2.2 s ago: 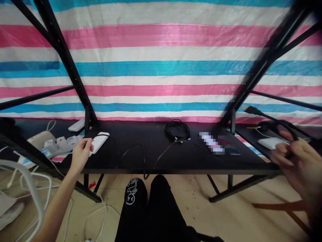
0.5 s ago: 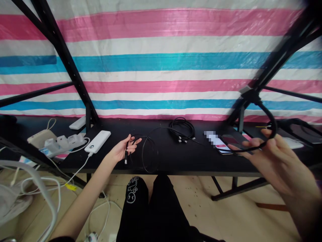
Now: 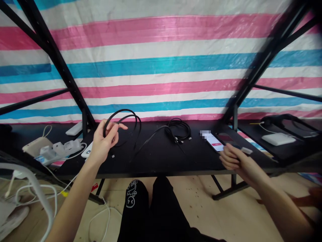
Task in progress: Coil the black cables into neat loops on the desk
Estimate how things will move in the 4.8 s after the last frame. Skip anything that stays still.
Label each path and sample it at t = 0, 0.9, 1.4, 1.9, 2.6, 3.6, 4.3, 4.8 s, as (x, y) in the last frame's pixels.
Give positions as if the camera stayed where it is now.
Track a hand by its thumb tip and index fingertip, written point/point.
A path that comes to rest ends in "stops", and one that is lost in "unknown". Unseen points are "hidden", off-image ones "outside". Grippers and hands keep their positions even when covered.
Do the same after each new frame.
black cable with silver plugs: (143, 140) (162, 148) (131, 140) (136, 147) (131, 147) (150, 152) (152, 137) (155, 146)
left hand: (119, 125)/(109, 131) (141, 152)/(139, 160) (110, 138)/(107, 141) unknown
right hand: (222, 144)/(234, 160) (161, 139)/(161, 130) (165, 147)/(165, 141) (153, 145)/(150, 146) (174, 139)/(172, 130) (164, 137)/(171, 124) (161, 122)/(160, 125) (171, 121)/(168, 122)

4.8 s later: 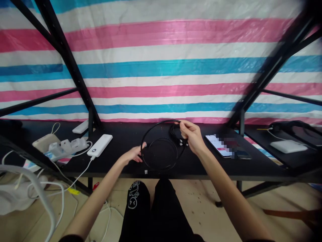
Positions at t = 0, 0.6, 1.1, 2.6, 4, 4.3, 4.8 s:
black cable with silver plugs: (161, 147) (172, 148) (169, 150) (170, 127) (179, 147) (225, 132) (199, 122)
left hand: (145, 142)/(144, 147) (158, 145)/(158, 146) (163, 147)/(160, 140) (153, 133)/(153, 147) (165, 143)/(164, 153) (177, 131)/(175, 127) (172, 131)/(171, 124)
right hand: (179, 122)/(175, 123) (205, 119)/(199, 118) (194, 124)/(189, 123) (192, 125)/(188, 123) (202, 137)/(200, 146) (254, 122)/(247, 132) (210, 113)/(209, 122)

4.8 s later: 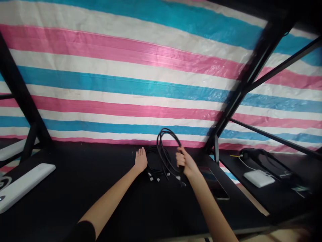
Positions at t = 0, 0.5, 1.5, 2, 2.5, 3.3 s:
black cable with silver plugs: (170, 153) (157, 160) (108, 169) (106, 171) stops
bundle of coiled black cables: (157, 163) (156, 163) (106, 174) stops
right hand: (181, 144)/(181, 154) (167, 157)/(167, 150) (119, 170)/(124, 163) (137, 193)/(132, 194) (134, 196)/(129, 197) (194, 200)/(205, 191)

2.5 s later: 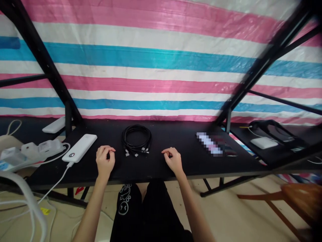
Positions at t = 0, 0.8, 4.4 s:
right hand: (167, 152)/(162, 153) (212, 155)/(221, 149) unknown

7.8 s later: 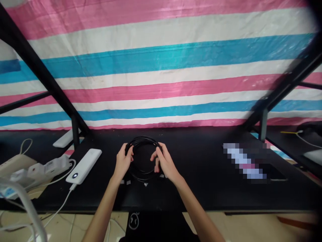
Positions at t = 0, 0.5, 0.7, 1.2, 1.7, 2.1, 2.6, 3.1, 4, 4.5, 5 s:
black cable with silver plugs: (143, 156) (144, 162) (143, 163) (145, 155) (158, 177) (156, 176) (220, 174) (192, 174) (175, 174) (164, 176) (165, 173)
bundle of coiled black cables: (143, 161) (143, 166) (142, 168) (144, 160) (149, 176) (149, 176) (144, 160) (127, 146) stops
left hand: (132, 146)/(133, 147) (136, 155)/(136, 152) (133, 155)/(131, 151) (133, 144)/(134, 145) (122, 177)/(127, 195) (110, 185)/(126, 205) (158, 174)/(158, 163) (171, 152)/(176, 150) (149, 173)/(154, 180) (82, 170)/(80, 180) (95, 166)/(98, 165)

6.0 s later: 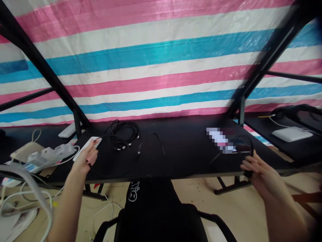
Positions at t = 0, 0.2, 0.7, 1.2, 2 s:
black cable with silver plugs: (162, 148) (160, 150) (153, 155) (152, 160) (148, 149)
left hand: (94, 140)/(100, 143) (66, 146)/(76, 141) (75, 154)/(80, 147) (85, 160)/(86, 158) (133, 145)/(139, 147)
right hand: (246, 159)/(251, 155) (249, 155)/(252, 146) (229, 153)/(231, 147) (212, 152)/(210, 146) (180, 142)/(175, 140)

